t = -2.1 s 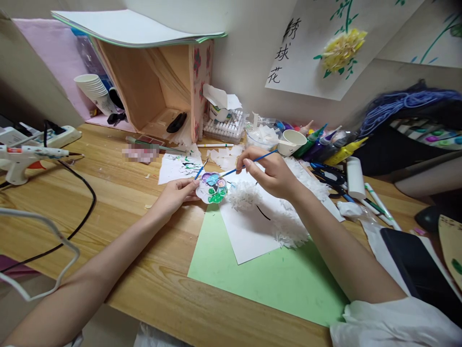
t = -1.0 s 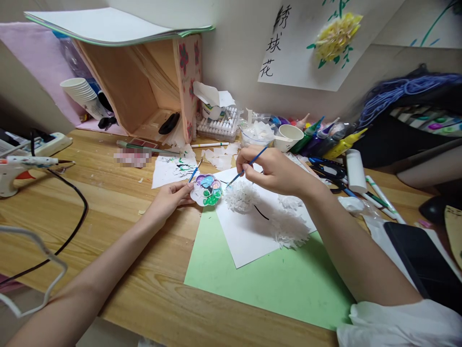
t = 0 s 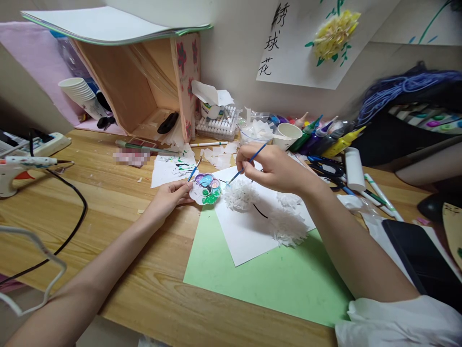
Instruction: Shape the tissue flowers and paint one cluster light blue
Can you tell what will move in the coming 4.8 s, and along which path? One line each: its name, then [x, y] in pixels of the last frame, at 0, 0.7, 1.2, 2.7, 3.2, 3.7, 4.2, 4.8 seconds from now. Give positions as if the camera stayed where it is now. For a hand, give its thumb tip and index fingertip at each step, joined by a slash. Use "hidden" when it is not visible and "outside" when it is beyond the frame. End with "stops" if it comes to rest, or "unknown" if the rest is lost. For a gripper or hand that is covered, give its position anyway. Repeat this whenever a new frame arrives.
blue paintbrush: [246, 165] [248, 162] [249, 184] [269, 193] [266, 194] [263, 198] [263, 194] [270, 193]
right hand: [247, 167]/[244, 174] [247, 158]/[245, 167] [246, 188]/[237, 188] [266, 192]/[257, 194] [262, 195]/[254, 195] [260, 198]/[251, 199] [260, 196]/[250, 197] [268, 194]/[258, 193]

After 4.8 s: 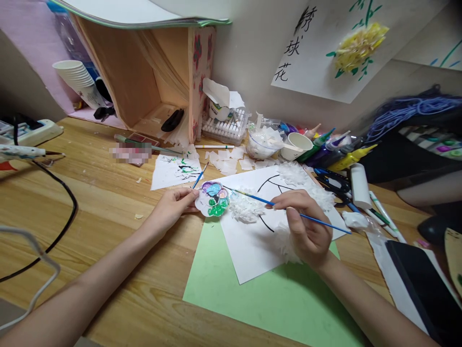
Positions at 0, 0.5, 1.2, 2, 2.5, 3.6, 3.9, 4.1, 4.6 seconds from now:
blue paintbrush: [287, 210] [262, 211] [285, 205] [293, 208] [288, 208] [287, 210] [288, 208] [290, 208] [267, 209]
right hand: [284, 210]/[273, 209] [262, 215]/[250, 209] [286, 201]/[276, 209] [291, 205]/[279, 212] [287, 205]/[277, 212] [283, 207]/[273, 214] [286, 206]/[275, 213] [289, 205]/[277, 213] [264, 213]/[252, 209]

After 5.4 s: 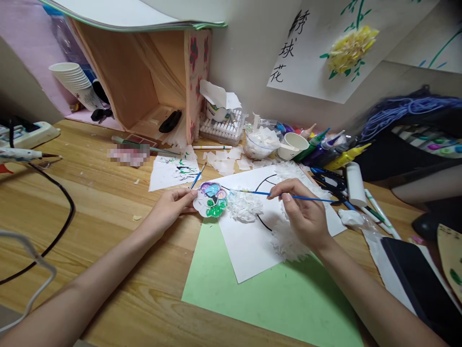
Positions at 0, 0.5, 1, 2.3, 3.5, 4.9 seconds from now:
blue paintbrush: [284, 196] [277, 199] [280, 200] [279, 203] [297, 199] [284, 204]
right hand: [283, 194]/[273, 198] [277, 199]/[269, 202] [276, 202]/[267, 203] [278, 203]/[269, 205] [296, 197]/[287, 205] [280, 204]/[273, 210]

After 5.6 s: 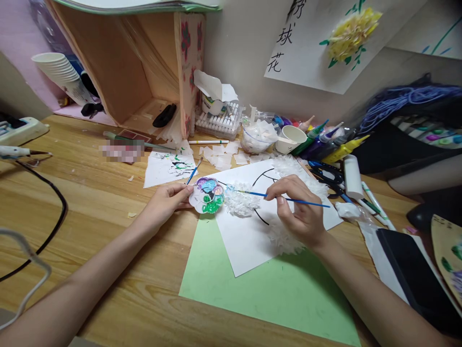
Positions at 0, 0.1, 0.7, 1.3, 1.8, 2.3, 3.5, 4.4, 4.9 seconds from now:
blue paintbrush: [282, 198] [279, 197] [282, 198] [278, 206] [261, 207] [278, 201] [277, 205] [282, 211] [276, 212]
right hand: [277, 197]/[269, 203] [277, 197]/[269, 202] [277, 198]/[270, 202] [274, 206]/[265, 208] [260, 211]/[249, 208] [274, 203]/[263, 203] [273, 205]/[263, 208] [277, 209]/[267, 213] [275, 211]/[263, 216]

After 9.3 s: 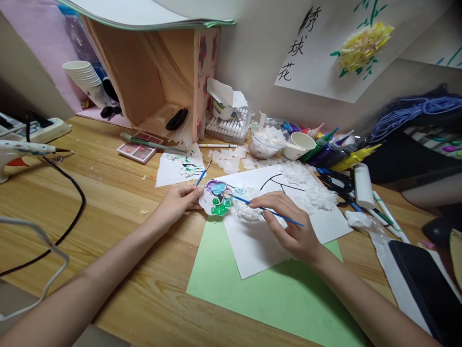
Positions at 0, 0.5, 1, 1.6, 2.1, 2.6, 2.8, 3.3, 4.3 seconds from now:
blue paintbrush: [265, 209] [297, 197] [296, 217] [296, 214] [292, 210] [311, 174] [290, 179] [278, 183] [266, 188]
right hand: [267, 215]/[253, 208] [302, 200]/[290, 200] [296, 219]/[289, 216] [296, 215]/[288, 212] [295, 212]/[285, 210] [326, 165]/[304, 182] [294, 163]/[281, 186] [281, 170]/[273, 190] [265, 184]/[254, 196]

